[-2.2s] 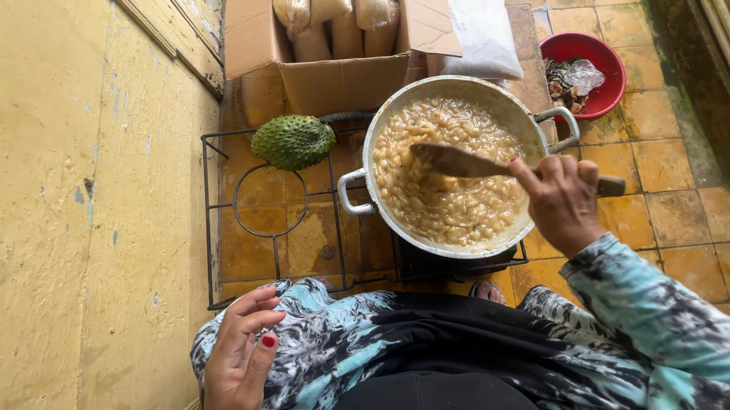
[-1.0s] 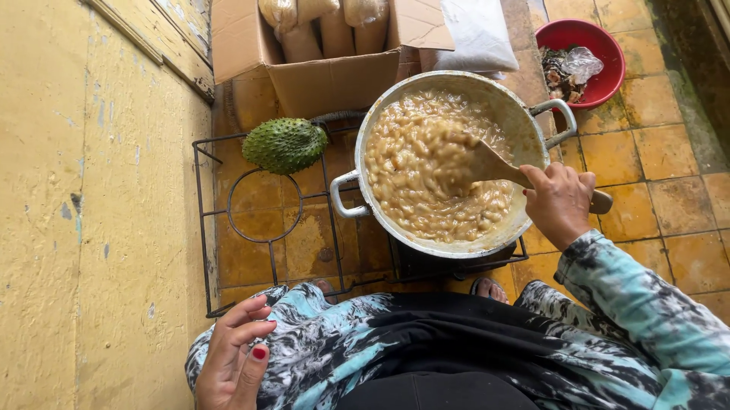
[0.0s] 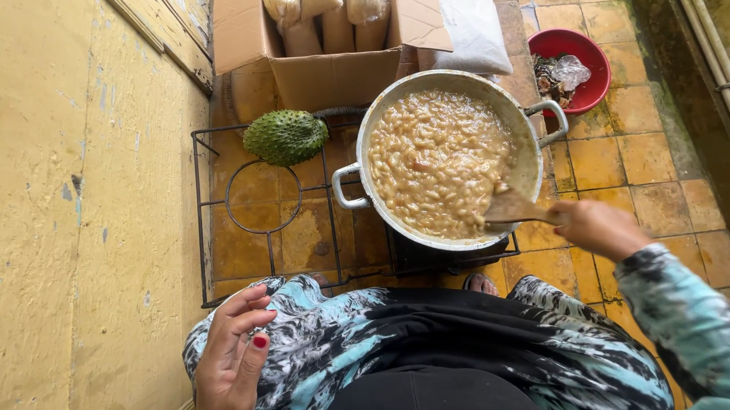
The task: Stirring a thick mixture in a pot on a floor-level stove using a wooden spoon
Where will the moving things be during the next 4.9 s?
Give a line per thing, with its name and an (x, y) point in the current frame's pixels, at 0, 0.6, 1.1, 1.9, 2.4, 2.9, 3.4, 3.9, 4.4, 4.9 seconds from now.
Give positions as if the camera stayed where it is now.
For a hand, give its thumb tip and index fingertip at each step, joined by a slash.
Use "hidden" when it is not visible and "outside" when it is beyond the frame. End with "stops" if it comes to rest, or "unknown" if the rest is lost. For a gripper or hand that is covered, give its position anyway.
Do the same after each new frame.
wooden spoon: (543, 214) (487, 209) (473, 198) (483, 165) (506, 176) (596, 171) (510, 174) (537, 164) (529, 197) (506, 178)
left hand: (261, 338)/(275, 318) (273, 324)/(285, 306) (274, 325)/(286, 307) (275, 324)/(287, 306) (275, 321)/(287, 305) (265, 330)/(278, 314) (270, 322)/(282, 305) (277, 325)/(291, 308) (272, 331)/(285, 312) (280, 325)/(294, 307)
right hand: (553, 229)/(549, 221) (491, 225)/(490, 212) (497, 223)/(492, 212) (501, 187)/(497, 188) (526, 197)/(514, 195) (615, 178)/(617, 185) (514, 187)/(512, 169) (551, 169)/(550, 159) (531, 212)/(531, 201) (524, 188)/(513, 170)

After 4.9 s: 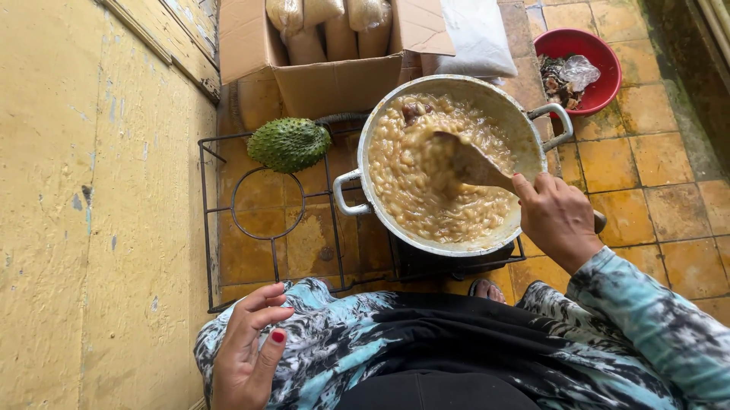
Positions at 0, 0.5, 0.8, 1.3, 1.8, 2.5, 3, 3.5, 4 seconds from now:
wooden spoon: (510, 183) (591, 196) (526, 231) (476, 196) (505, 181) (571, 218) (462, 222) (505, 206) (519, 248)
left hand: (278, 333)/(293, 315) (270, 345)/(287, 325) (268, 345)/(284, 325) (270, 337)/(286, 318) (274, 339)/(288, 319) (274, 341)/(288, 323) (282, 329)/(294, 313) (284, 329)/(297, 312) (282, 338)/(295, 320)
right hand: (528, 193)/(517, 175) (616, 207)/(608, 209) (533, 252)/(529, 236) (490, 219)/(485, 212) (519, 204)/(516, 192) (623, 225)/(604, 227) (472, 239)/(467, 228) (526, 228)/(512, 219) (554, 264)/(534, 259)

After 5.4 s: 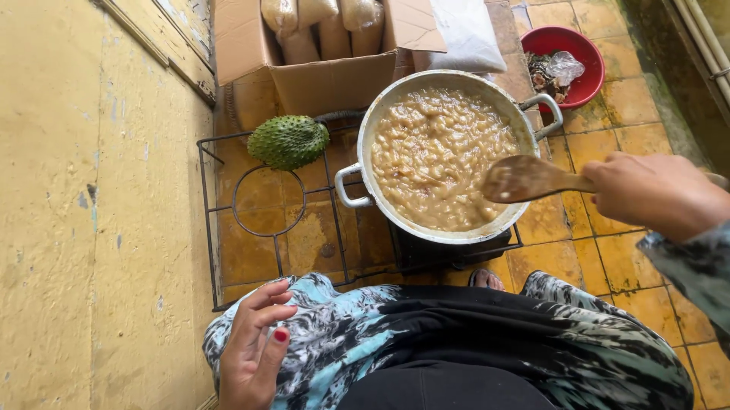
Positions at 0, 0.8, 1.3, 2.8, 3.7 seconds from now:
wooden spoon: (576, 182) (527, 146) (507, 105) (541, 156) (579, 150)
left hand: (283, 333)/(296, 315) (286, 319)/(297, 305) (288, 319)/(299, 304) (291, 318)/(305, 305) (291, 316)/(305, 301)
right hand: (606, 184)/(606, 199) (554, 153)/(542, 140) (533, 113)/(514, 103) (555, 161)/(539, 154) (591, 153)/(598, 160)

